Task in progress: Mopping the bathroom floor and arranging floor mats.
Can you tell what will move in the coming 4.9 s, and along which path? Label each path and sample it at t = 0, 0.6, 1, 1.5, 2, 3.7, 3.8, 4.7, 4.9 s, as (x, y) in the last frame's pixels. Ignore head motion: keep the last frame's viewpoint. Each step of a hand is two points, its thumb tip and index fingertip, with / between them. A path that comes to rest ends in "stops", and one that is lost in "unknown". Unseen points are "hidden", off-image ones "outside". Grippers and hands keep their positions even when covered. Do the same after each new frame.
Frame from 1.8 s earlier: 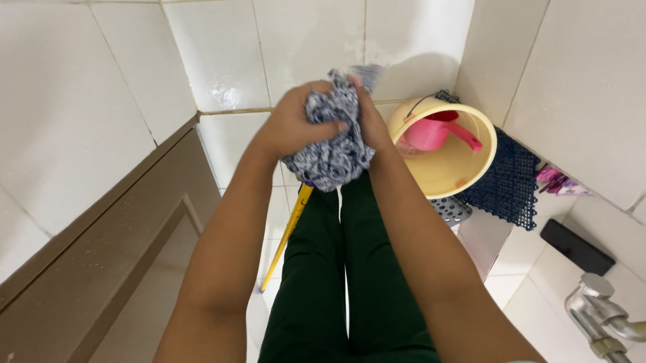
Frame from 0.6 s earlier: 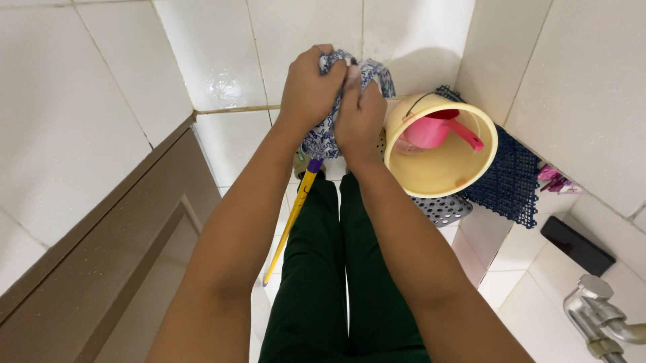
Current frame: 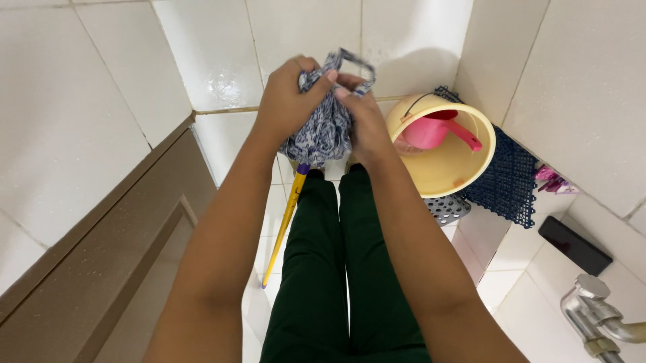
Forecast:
mop with yellow handle and blue-white head: (299, 183) (303, 192) (304, 176) (299, 185) (300, 180) (572, 22) outside outside outside
left hand: (336, 77)/(321, 79) (340, 94)/(327, 77) (337, 41)/(323, 49) (364, 89)/(334, 48) (332, 39)/(327, 60) unknown
right hand: (339, 94)/(334, 80) (340, 90)/(323, 78) (315, 115)/(349, 45) (331, 85)/(344, 62) (346, 63)/(346, 71) unknown

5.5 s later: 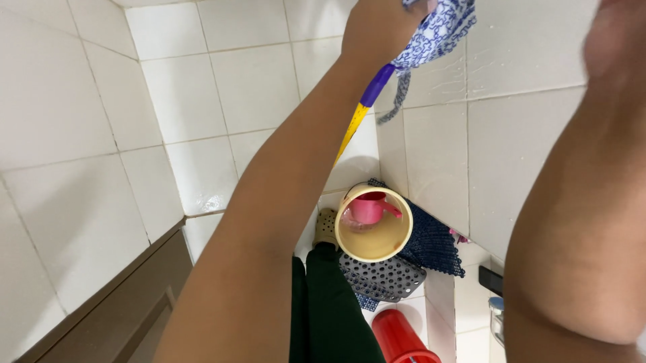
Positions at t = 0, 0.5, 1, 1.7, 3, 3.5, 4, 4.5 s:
mop with yellow handle and blue-white head: (354, 123) (312, 162) (280, 209) (272, 231) (259, 237) (247, 246) (236, 255) (235, 259)
left hand: outside (351, 46)/(323, 24) (291, 110)/(284, 116) (290, 141)/(281, 133) (272, 151)/(257, 134) (268, 159)/(263, 162) (253, 169)/(244, 172) (247, 178)/(234, 159)
right hand: outside outside/(453, 13) (328, 117)/(309, 111) (310, 137)/(295, 139) (289, 154)/(276, 151) (278, 159)/(276, 157) (270, 173)/(276, 149) (256, 184)/(256, 176)

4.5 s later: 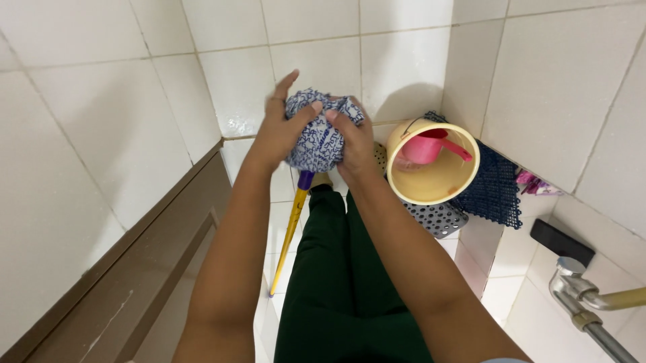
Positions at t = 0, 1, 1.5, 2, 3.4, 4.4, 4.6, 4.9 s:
mop with yellow handle and blue-white head: (300, 200) (294, 193) (293, 209) (297, 215) (303, 214) (311, 196) (306, 192) (311, 194)
left hand: (317, 105)/(298, 77) (300, 95)/(286, 93) (299, 119)/(295, 120) (309, 124)/(311, 120) (314, 120)/(308, 116) (318, 95)/(314, 93) (312, 83)/(303, 82) (313, 113)/(288, 91)
right hand: (330, 113)/(327, 102) (337, 107)/(331, 98) (322, 112)/(308, 118) (332, 121)/(331, 130) (342, 113)/(341, 122) (352, 89)/(345, 90) (356, 112)/(346, 101) (314, 160)/(313, 165)

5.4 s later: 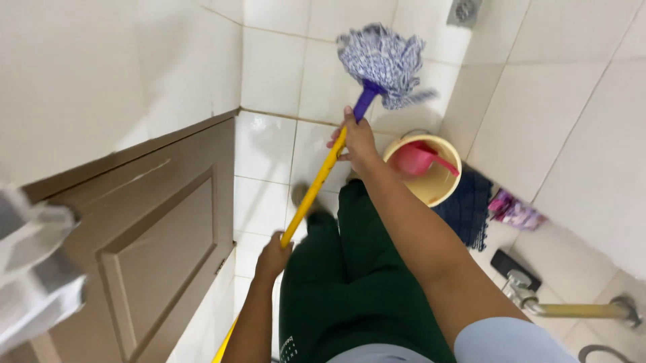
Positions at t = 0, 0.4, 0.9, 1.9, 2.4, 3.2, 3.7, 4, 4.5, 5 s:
mop with yellow handle and blue-white head: (323, 174) (300, 217) (259, 152) (202, 264) (267, 325) outside (286, 268) (284, 245) (294, 332) (304, 343)
left hand: (297, 243)/(282, 228) (262, 318)/(256, 320) (245, 312)/(237, 304) (194, 333)/(195, 298) (266, 352)/(286, 335) outside (298, 292)/(308, 279) (304, 273)/(309, 254) outside outside
right hand: (347, 108)/(342, 125) (319, 144)/(324, 150) (268, 132)/(283, 116) (209, 340)/(212, 325) outside outside outside outside/(295, 359) outside outside

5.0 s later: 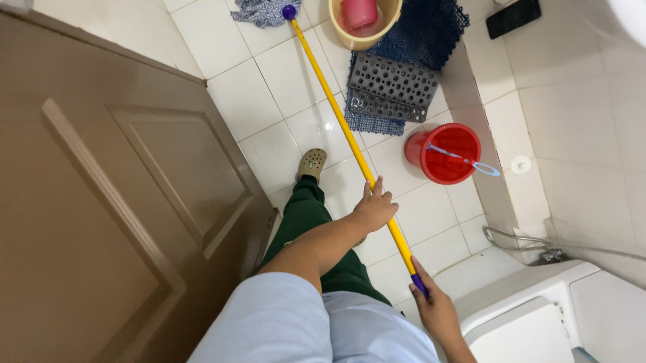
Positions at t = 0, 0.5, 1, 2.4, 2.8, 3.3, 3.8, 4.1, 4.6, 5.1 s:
mop with yellow handle and blue-white head: (346, 131) outside outside (370, 102) (358, 55) (351, 69) (330, 130) (310, 74) outside (287, 32)
left hand: (381, 212)/(388, 207) (324, 48)/(325, 39) (353, 50)/(353, 41) (397, 188)/(401, 184) (379, 123)/(384, 115) (374, 146)/(378, 142) (372, 211)/(378, 203) (360, 146)/(362, 140) (355, 57)/(358, 54) (338, 111)/(336, 108)
right hand: (411, 284)/(416, 257) (337, 101)/(342, 70) (359, 99)/(367, 72) (412, 265)/(422, 237) (392, 189)/(404, 159) (391, 220)/(400, 187) (417, 293)/(415, 254) (398, 210)/(399, 180) (371, 113)/(381, 88) (365, 178)/(363, 140)

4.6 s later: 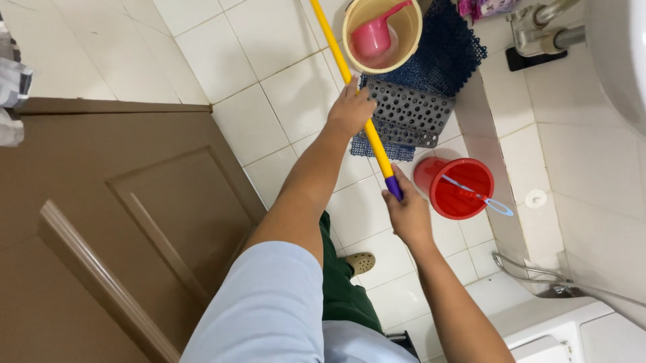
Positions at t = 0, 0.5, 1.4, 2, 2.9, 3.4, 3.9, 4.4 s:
mop with yellow handle and blue-white head: (339, 58) (293, 98) (331, 33) (326, 112) (348, 197) (307, 113) (259, 125) (263, 154)
left hand: (364, 113)/(368, 108) (346, 173)/(343, 169) (357, 104)/(359, 92) (368, 199)/(366, 185) (393, 281)/(397, 268) (355, 183)/(348, 166) (282, 194)/(264, 175) (292, 251)/(285, 251)
right hand: (380, 195)/(391, 166) (372, 260)/(371, 217) (356, 182)/(372, 152) (383, 288)/(392, 247) outside/(433, 339) (388, 278)/(393, 239) (337, 237)/(337, 218) (344, 226)/(341, 211)

